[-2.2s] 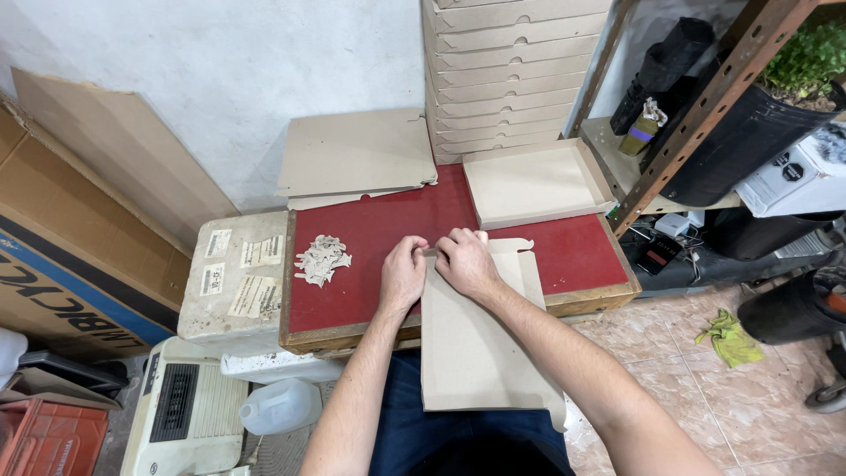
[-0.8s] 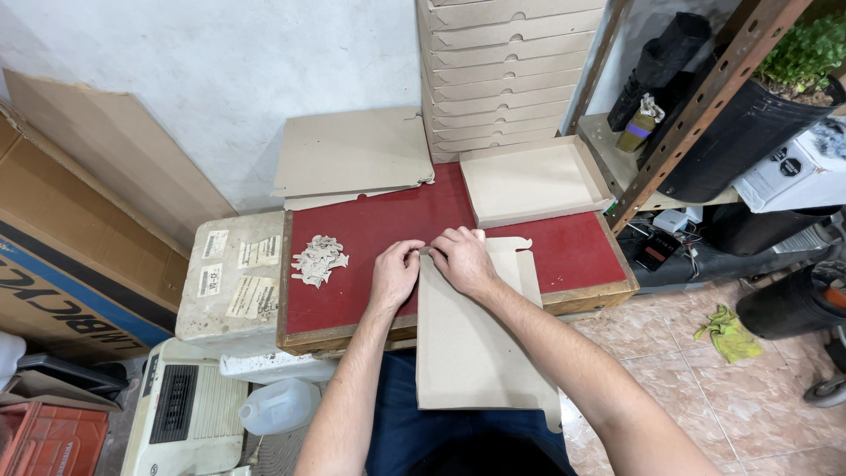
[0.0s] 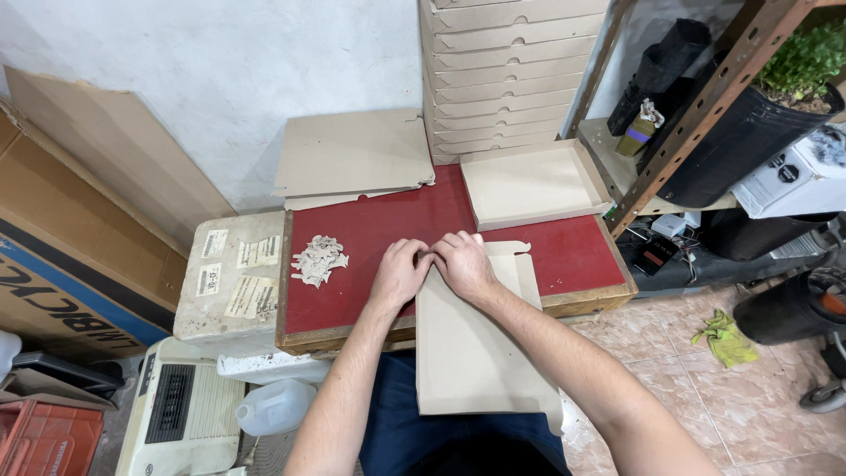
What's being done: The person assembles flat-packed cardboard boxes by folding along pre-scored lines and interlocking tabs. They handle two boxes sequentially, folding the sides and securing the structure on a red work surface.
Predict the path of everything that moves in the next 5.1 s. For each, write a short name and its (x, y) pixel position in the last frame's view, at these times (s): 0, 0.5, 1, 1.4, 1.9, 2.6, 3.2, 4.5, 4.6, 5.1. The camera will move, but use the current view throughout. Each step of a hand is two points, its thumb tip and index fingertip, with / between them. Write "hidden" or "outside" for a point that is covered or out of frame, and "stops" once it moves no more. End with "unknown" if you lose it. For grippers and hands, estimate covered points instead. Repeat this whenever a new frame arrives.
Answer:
brown cardboard box lid: (482, 331) (468, 339) (489, 332) (500, 304) stops
left hand: (427, 260)/(426, 254) (399, 271)/(404, 263) (420, 269)/(419, 270) (420, 259)/(418, 252) (416, 254)/(425, 249) (427, 253)/(436, 248) (425, 253)/(433, 242) (421, 251)/(427, 245) (421, 254)/(427, 247) (429, 256)/(432, 251)
right hand: (433, 255)/(434, 254) (452, 254)/(453, 255) (445, 264)/(460, 243) (437, 258)/(434, 250) (443, 258)/(438, 255) (450, 259)/(442, 251) (449, 260)/(442, 251) (439, 257)/(439, 255) stops

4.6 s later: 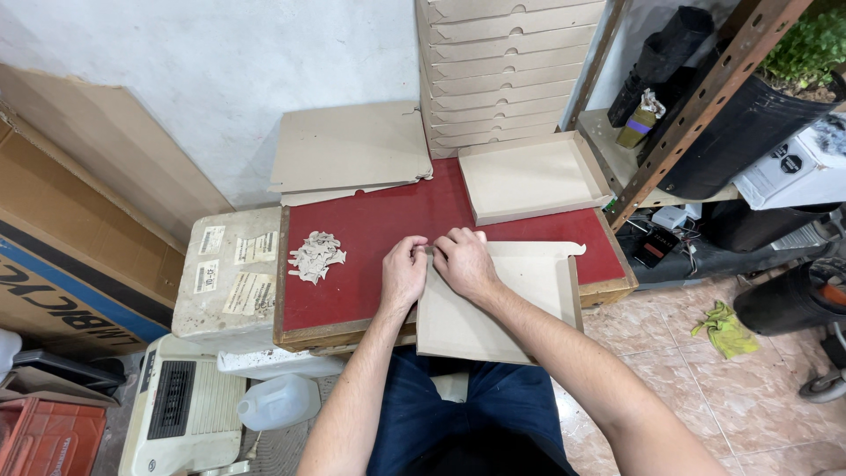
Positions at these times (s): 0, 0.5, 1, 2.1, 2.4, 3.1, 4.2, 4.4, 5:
brown cardboard box lid: (497, 300) (497, 300) (497, 301) (462, 306) (440, 325) (477, 316) stops
left hand: (419, 248)/(424, 241) (427, 250)/(430, 245) (428, 250)/(429, 246) (414, 269)/(413, 268) (415, 275)/(416, 277) (414, 267)/(409, 258) (412, 246)/(421, 238) stops
right hand: (437, 250)/(436, 248) (439, 250)/(437, 249) (439, 248)/(438, 250) (461, 253)/(463, 259) (449, 262)/(453, 268) (440, 244)/(437, 239) (438, 243)/(433, 237) (440, 243)/(432, 234) (430, 244)/(430, 241)

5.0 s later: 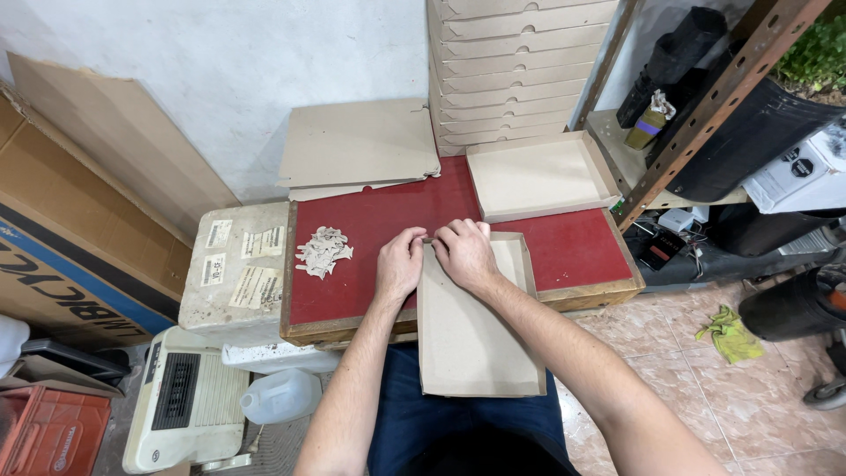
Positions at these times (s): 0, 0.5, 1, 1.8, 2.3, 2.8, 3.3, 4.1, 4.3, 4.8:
brown cardboard box lid: (478, 313) (480, 314) (481, 314) (466, 271) (386, 190) (408, 154) (477, 176) (484, 188) (484, 196) (479, 213)
brown cardboard box base tray: (542, 176) (542, 176) (542, 176) (542, 176) (536, 199) (480, 240) (491, 248) stops
left hand: (417, 239)/(425, 232) (428, 241)/(428, 237) (428, 242)/(425, 240) (394, 273)/(383, 265) (291, 218)/(295, 210) (322, 197)/(312, 176) (400, 201)/(391, 170) (418, 213)/(412, 182) (418, 218)/(411, 187) (416, 253)/(397, 222)
right hand: (438, 242)/(437, 239) (437, 241)/(440, 243) (437, 241)/(439, 242) (514, 197)/(514, 195) (518, 240)/(509, 240) (479, 253)/(478, 240) (561, 148)/(553, 127) (570, 167)/(556, 155) (570, 174)/(556, 158) (550, 230)/(555, 195)

